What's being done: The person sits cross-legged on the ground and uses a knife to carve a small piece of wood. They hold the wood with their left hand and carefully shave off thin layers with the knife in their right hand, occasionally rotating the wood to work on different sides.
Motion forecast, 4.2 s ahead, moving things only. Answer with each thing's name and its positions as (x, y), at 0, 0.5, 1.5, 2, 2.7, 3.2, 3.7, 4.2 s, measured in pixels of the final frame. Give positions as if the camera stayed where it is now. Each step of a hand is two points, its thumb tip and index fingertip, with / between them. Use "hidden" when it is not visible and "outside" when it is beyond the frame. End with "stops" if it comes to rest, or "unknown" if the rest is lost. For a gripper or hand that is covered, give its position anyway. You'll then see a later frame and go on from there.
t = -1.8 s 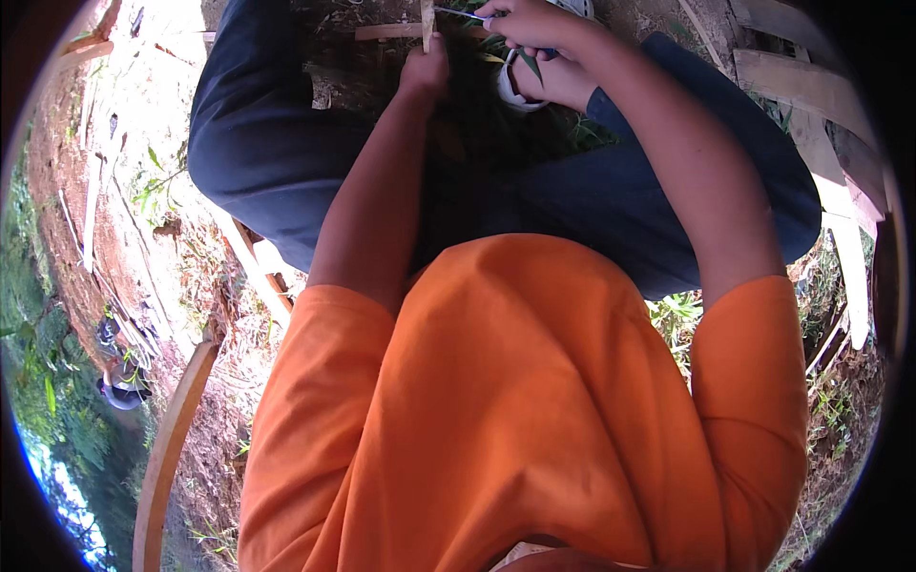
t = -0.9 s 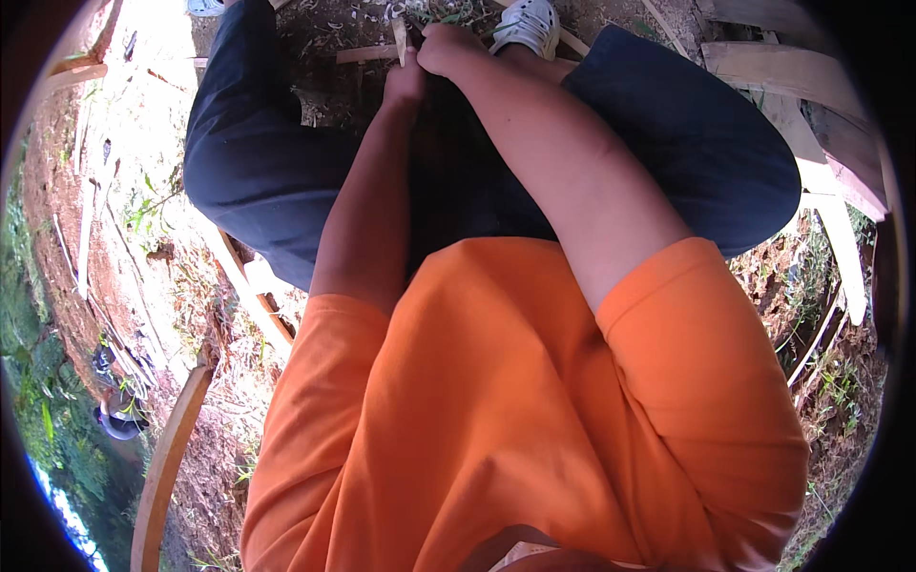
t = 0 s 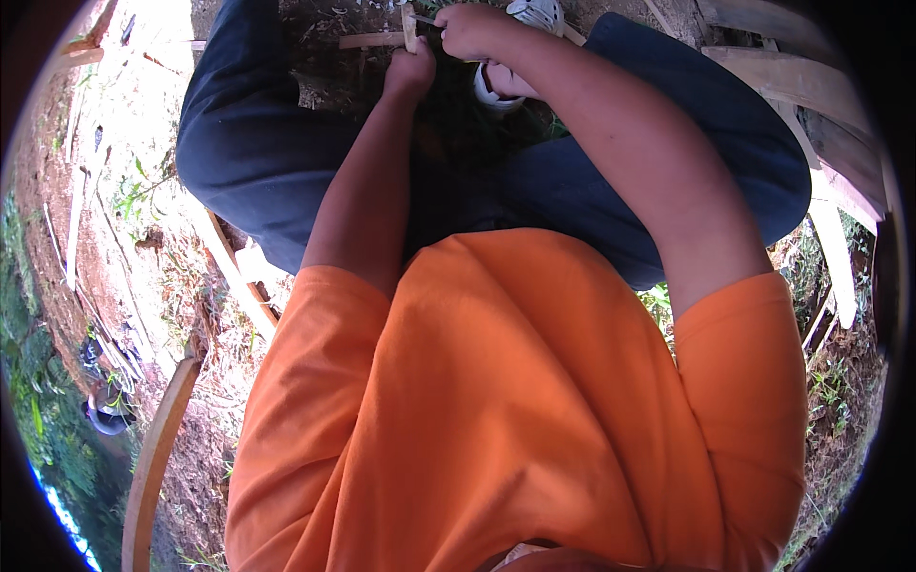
blue-handled knife: (435, 21) (463, 7) (479, 0) (457, 24) (447, 19) (430, 13) (440, 22) (437, 20)
right hand: (450, 35)/(446, 30) (453, 13)/(446, 12) (477, 3)/outside (459, 27)/(446, 24) (451, 21)/(441, 20) (437, 36)/(435, 35) (442, 23)/(432, 23) (443, 20)/(431, 18)

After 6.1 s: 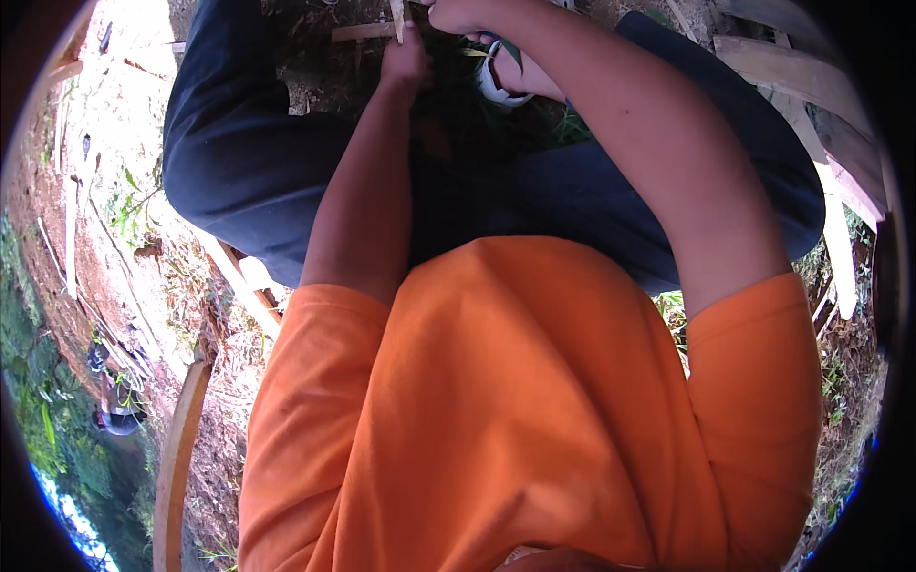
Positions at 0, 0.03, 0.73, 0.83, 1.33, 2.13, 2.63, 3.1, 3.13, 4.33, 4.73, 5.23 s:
blue-handled knife: (429, 4) (432, 3) (445, 3) (443, 5) (424, 2) (474, 4) (440, 5) (439, 5) (439, 5) outside outside (432, 6)
left hand: (409, 21)/(420, 44) (411, 21)/(422, 43) (401, 20)/(419, 43) (401, 19)/(420, 42) (406, 19)/(422, 45) (412, 24)/(420, 35) (422, 21)/(393, 31) (424, 22)/(397, 27) (425, 21)/(399, 27) (427, 20)/(409, 29) (426, 25)/(400, 31) (423, 23)/(399, 31)
right hand: (449, 14)/(447, 26) (451, 15)/(451, 27) (447, 4)/(442, 3) (442, 9)/(438, 2) (446, 17)/(449, 27) (463, 11)/outside (450, 11)/(440, 5) (455, 18)/(451, 26) (457, 18)/(456, 27) (417, 14)/(417, 1) (422, 5)/outside (436, 14)/(432, 2)

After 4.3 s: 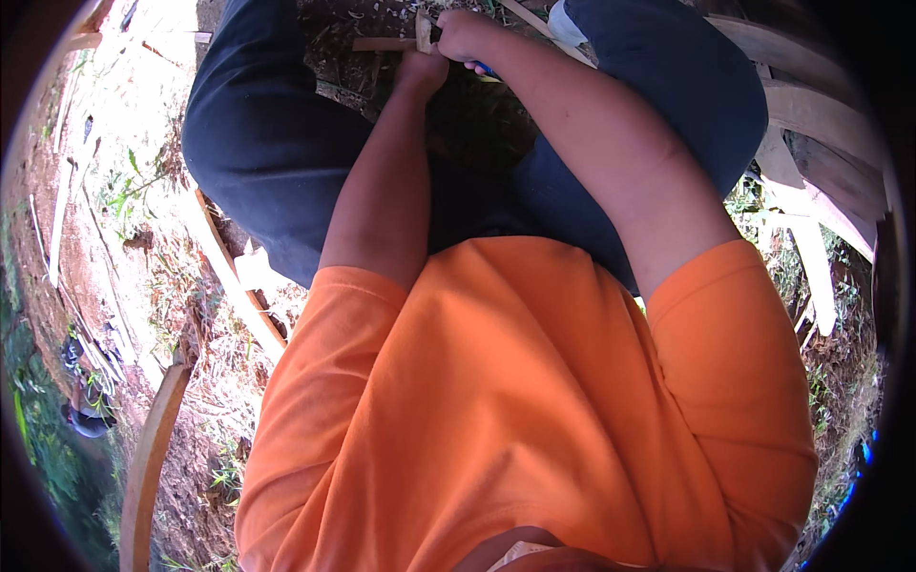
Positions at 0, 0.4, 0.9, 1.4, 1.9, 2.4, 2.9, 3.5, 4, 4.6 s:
blue-handled knife: (439, 24) (443, 22) (449, 34) (454, 34) (455, 31) (447, 27) (449, 28) (459, 26) (438, 27) (462, 37)
left hand: (440, 46)/(421, 54) (439, 51)/(413, 55) (437, 49)/(412, 55) (434, 50)/(409, 54) (435, 51)/(410, 58) (434, 48)/(414, 56) (438, 53)/(407, 54) (440, 52)/(409, 50) (433, 49)/(412, 58) (438, 56)/(402, 54)
right hand: (436, 39)/(436, 27) (441, 31)/(440, 20) (453, 41)/(448, 29) (465, 42)/(463, 53) (463, 43)/(465, 56) (460, 41)/(463, 55) (454, 32)/(449, 39) (471, 40)/(470, 52) (442, 36)/(444, 26) (468, 48)/(457, 40)

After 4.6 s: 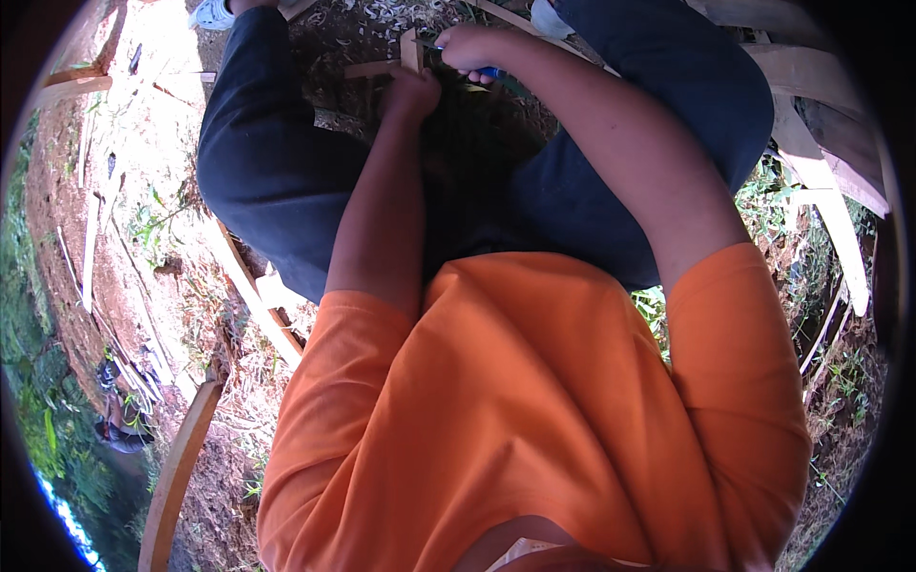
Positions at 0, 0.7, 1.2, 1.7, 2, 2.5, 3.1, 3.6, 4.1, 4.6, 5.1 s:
blue-handled knife: (441, 49) (429, 46) (428, 42) (439, 46) (435, 44) (427, 49) (436, 44) (419, 43) (435, 48) (430, 48) (441, 39)
right hand: (448, 58)/(438, 52) (431, 65)/(433, 65) (425, 46)/(424, 45) (450, 52)/(434, 50) (448, 55)/(440, 59) (423, 57)/(423, 43) (448, 56)/(447, 63) (422, 56)/(425, 53) (433, 51)/(433, 45) (428, 56)/(429, 47) (434, 49)/(437, 38)

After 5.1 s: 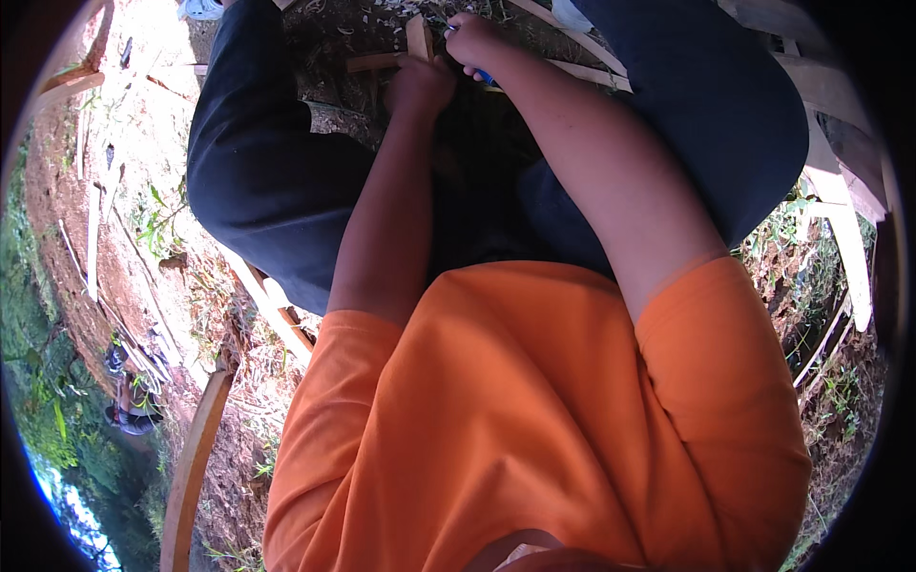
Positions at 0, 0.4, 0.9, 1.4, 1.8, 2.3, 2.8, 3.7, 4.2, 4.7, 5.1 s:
small pale wood piece: (418, 39) (416, 36) (416, 37) (417, 42) (418, 37) (418, 39) (417, 36) (424, 44) (411, 30) (393, 50) (406, 46)
blue-handled knife: (452, 27) (452, 40) (452, 40) (445, 41) (447, 44) (445, 43) (453, 35) (438, 5) (497, 12) (487, 12) (505, 35)
left hand: (441, 62)/(403, 66) (437, 58)/(402, 64) (440, 61)/(401, 62) (445, 65)/(405, 65) (453, 66)/(407, 64) (453, 71)/(405, 64) (442, 59)/(404, 62) (447, 70)/(410, 69) (432, 39)/(424, 55) (419, 67)/(425, 74) (413, 56)/(416, 82)
right hand: (445, 39)/(447, 26) (456, 47)/(456, 55) (469, 54)/(469, 68) (456, 51)/(456, 54) (447, 53)/(449, 48) (451, 51)/(450, 53) (457, 45)/(452, 38) (443, 4)/outside (480, 14)/outside (480, 24)/outside (491, 38)/(489, 17)

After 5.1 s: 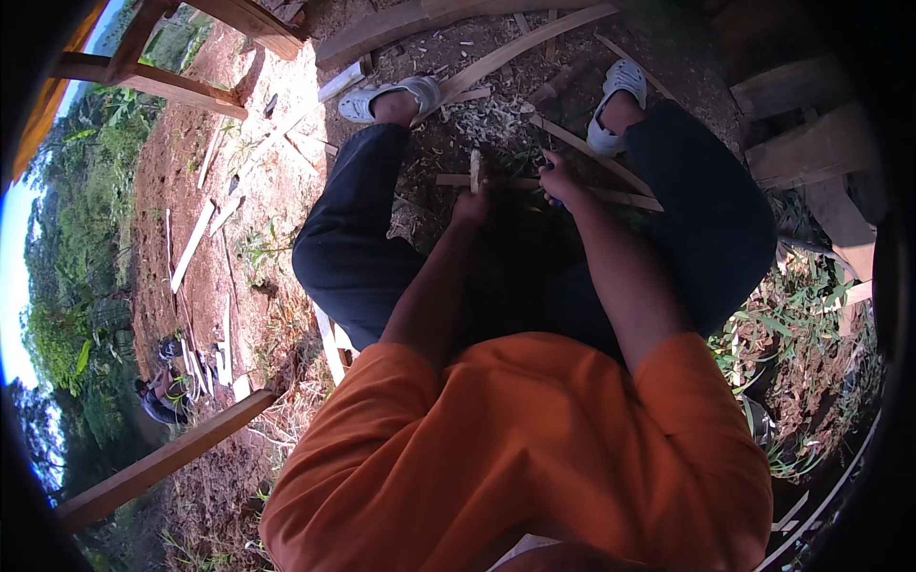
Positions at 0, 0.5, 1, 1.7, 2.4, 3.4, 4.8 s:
blue-handled knife: (548, 166) (503, 185) (499, 172) (491, 169) (502, 174) (499, 176) (491, 168)
right hand: (536, 168)/(537, 151) (500, 189)/(496, 178) (498, 177)/(495, 168) (490, 177)/(489, 167) (503, 175)/(500, 169) (510, 183)/(503, 184) (499, 179)/(493, 177)

